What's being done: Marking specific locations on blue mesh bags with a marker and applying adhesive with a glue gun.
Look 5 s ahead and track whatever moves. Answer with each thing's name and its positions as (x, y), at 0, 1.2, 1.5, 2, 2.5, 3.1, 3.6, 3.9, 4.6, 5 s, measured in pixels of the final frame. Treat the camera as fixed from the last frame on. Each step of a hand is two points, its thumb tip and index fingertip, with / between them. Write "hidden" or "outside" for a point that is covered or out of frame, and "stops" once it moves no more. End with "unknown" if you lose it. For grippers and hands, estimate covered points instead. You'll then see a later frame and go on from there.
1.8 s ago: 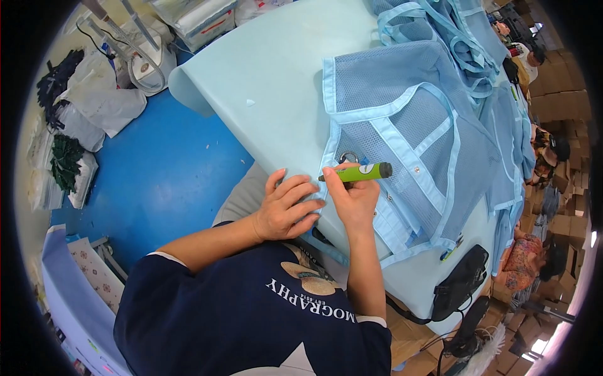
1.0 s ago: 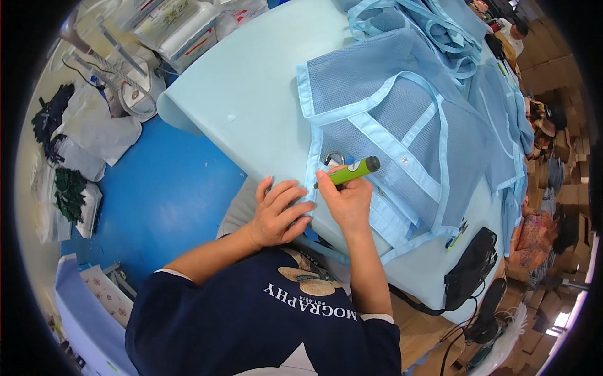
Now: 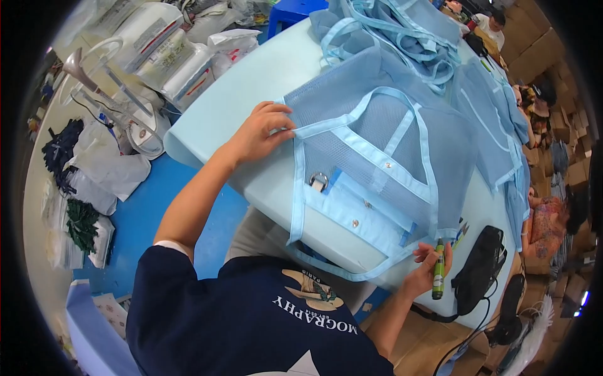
blue mesh tote bag: (377, 155) (380, 163) (370, 165) (377, 161) (388, 143) (375, 155) stops
green pen-shaped tool: (439, 270) (449, 253) (434, 273) (455, 274) hidden hidden (453, 255) (446, 260) (416, 298) (417, 294)
left hand: (289, 135)/(291, 132) (339, 131)/(352, 124) (356, 168)/(369, 160) (319, 261)/(326, 260) (327, 258)/(333, 260) (268, 33)/(268, 22) (268, 61)/(269, 55) (209, 97)/(212, 89) (279, 172)/(293, 169) (369, 268)/(395, 260)
right hand: (437, 253)/(446, 242) (444, 236)/(456, 232) (435, 254)/(446, 252) (457, 258)/(463, 254) (426, 214)/(434, 206) (451, 247)/(457, 244) (454, 239)/(461, 237) (450, 242)/(458, 238) (421, 280)/(430, 277) (409, 274)/(421, 270)

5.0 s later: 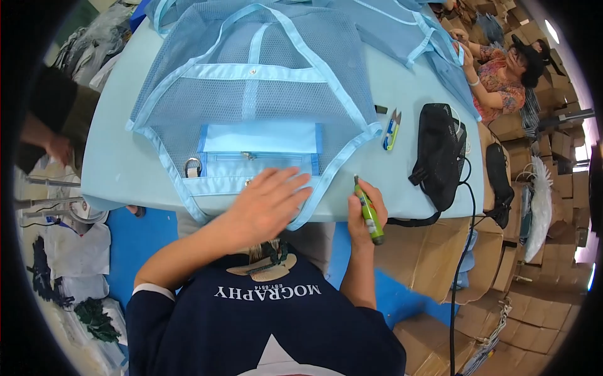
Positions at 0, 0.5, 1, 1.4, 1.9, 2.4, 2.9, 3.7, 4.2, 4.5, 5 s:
blue mesh tote bag: (253, 99) (252, 98) (255, 95) (256, 105) (251, 98) (251, 58) (243, 68) (251, 66) (240, 72) (240, 75) (245, 75)
green pen-shaped tool: (368, 212) (376, 186) (386, 194) (330, 235) (345, 221) (347, 54) (292, 113) (347, 78) (327, 89) (243, 118) (204, 146)
left hand: (292, 211)/(311, 190) (318, 210)/(328, 188) (285, 222)/(298, 211) (157, 190)/(169, 167) (189, 207)/(194, 186) (177, 60)/(178, 69) (188, 72)/(187, 81) (192, 68)/(193, 73) (188, 73)/(189, 81) (191, 76)/(190, 88) (190, 103)/(193, 114)
right hand: (347, 194)/(358, 184) (359, 168)/(362, 164) (375, 179)/(383, 167) (322, 220)/(314, 215) (328, 203)/(328, 196) (331, 52)/(335, 47) (286, 90)/(283, 75) (342, 71)/(349, 63) (316, 74)/(323, 58) (229, 108)/(226, 79) (193, 149)/(192, 114)

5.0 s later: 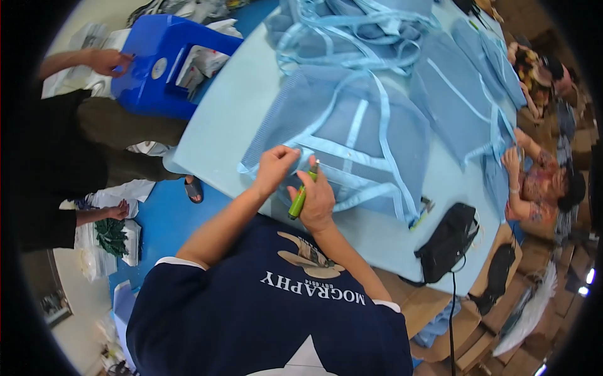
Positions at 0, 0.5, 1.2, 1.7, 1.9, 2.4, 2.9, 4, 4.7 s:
blue mesh tote bag: (344, 141) (347, 139) (336, 132) (347, 135) (345, 136) (339, 138) (339, 138) (359, 138) (358, 140)
green pen-shaped tool: (302, 194) (339, 219) (423, 125) (351, 185) (352, 179) (352, 184) (339, 186) (335, 175) (337, 177)
left hand: (299, 150)/(298, 158) (304, 136)/(305, 141) (299, 144)/(299, 151) (289, 160)/(288, 158) (280, 187)/(279, 184) (245, 248)/(245, 252) (229, 203)/(229, 204) (298, 159)/(311, 152) (298, 160)/(311, 154)
right hand: (293, 188)/(303, 172) (328, 211)/(334, 204) (416, 110)/(430, 103) (343, 168)/(348, 157) (344, 163)/(349, 153) (346, 170)/(351, 159) (335, 173)/(341, 168) (331, 171)/(344, 165) (333, 171)/(346, 164)

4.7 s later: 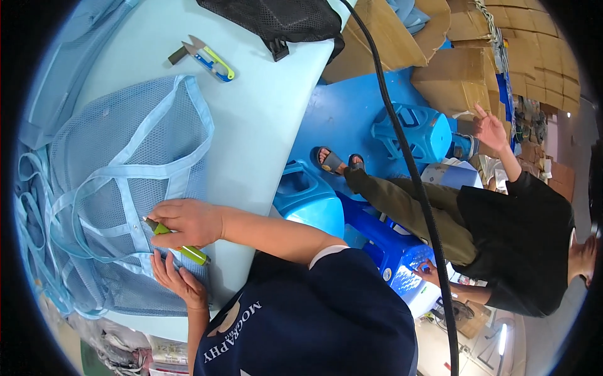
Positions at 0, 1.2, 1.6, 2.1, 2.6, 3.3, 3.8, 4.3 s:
blue mesh tote bag: (132, 197) (141, 223) (141, 223) (141, 223) (141, 223) (141, 223) (141, 223) (123, 245)
green pen-shaped tool: (177, 242) (194, 231) (210, 223) (199, 233) (203, 181) outside (232, 28) (254, 85)
black zippered pouch: (273, 16) (273, 16) (273, 16) (273, 16) (273, 16) outside (237, 47) (257, 107)
left hand: (182, 268)/(169, 252) (272, 283)/(267, 277) (235, 176)/(231, 168) (245, 174)/(242, 165) (231, 186)/(226, 178) (262, 249)/(252, 245) (252, 295)/(246, 297) (171, 269)/(146, 277)
right hand: (173, 245)/(157, 241) (182, 229)/(170, 229) (199, 214)/(189, 223) (190, 227)/(176, 236) (194, 176)/(176, 185) outside (243, 23)/(231, 12) (258, 80)/(246, 75)

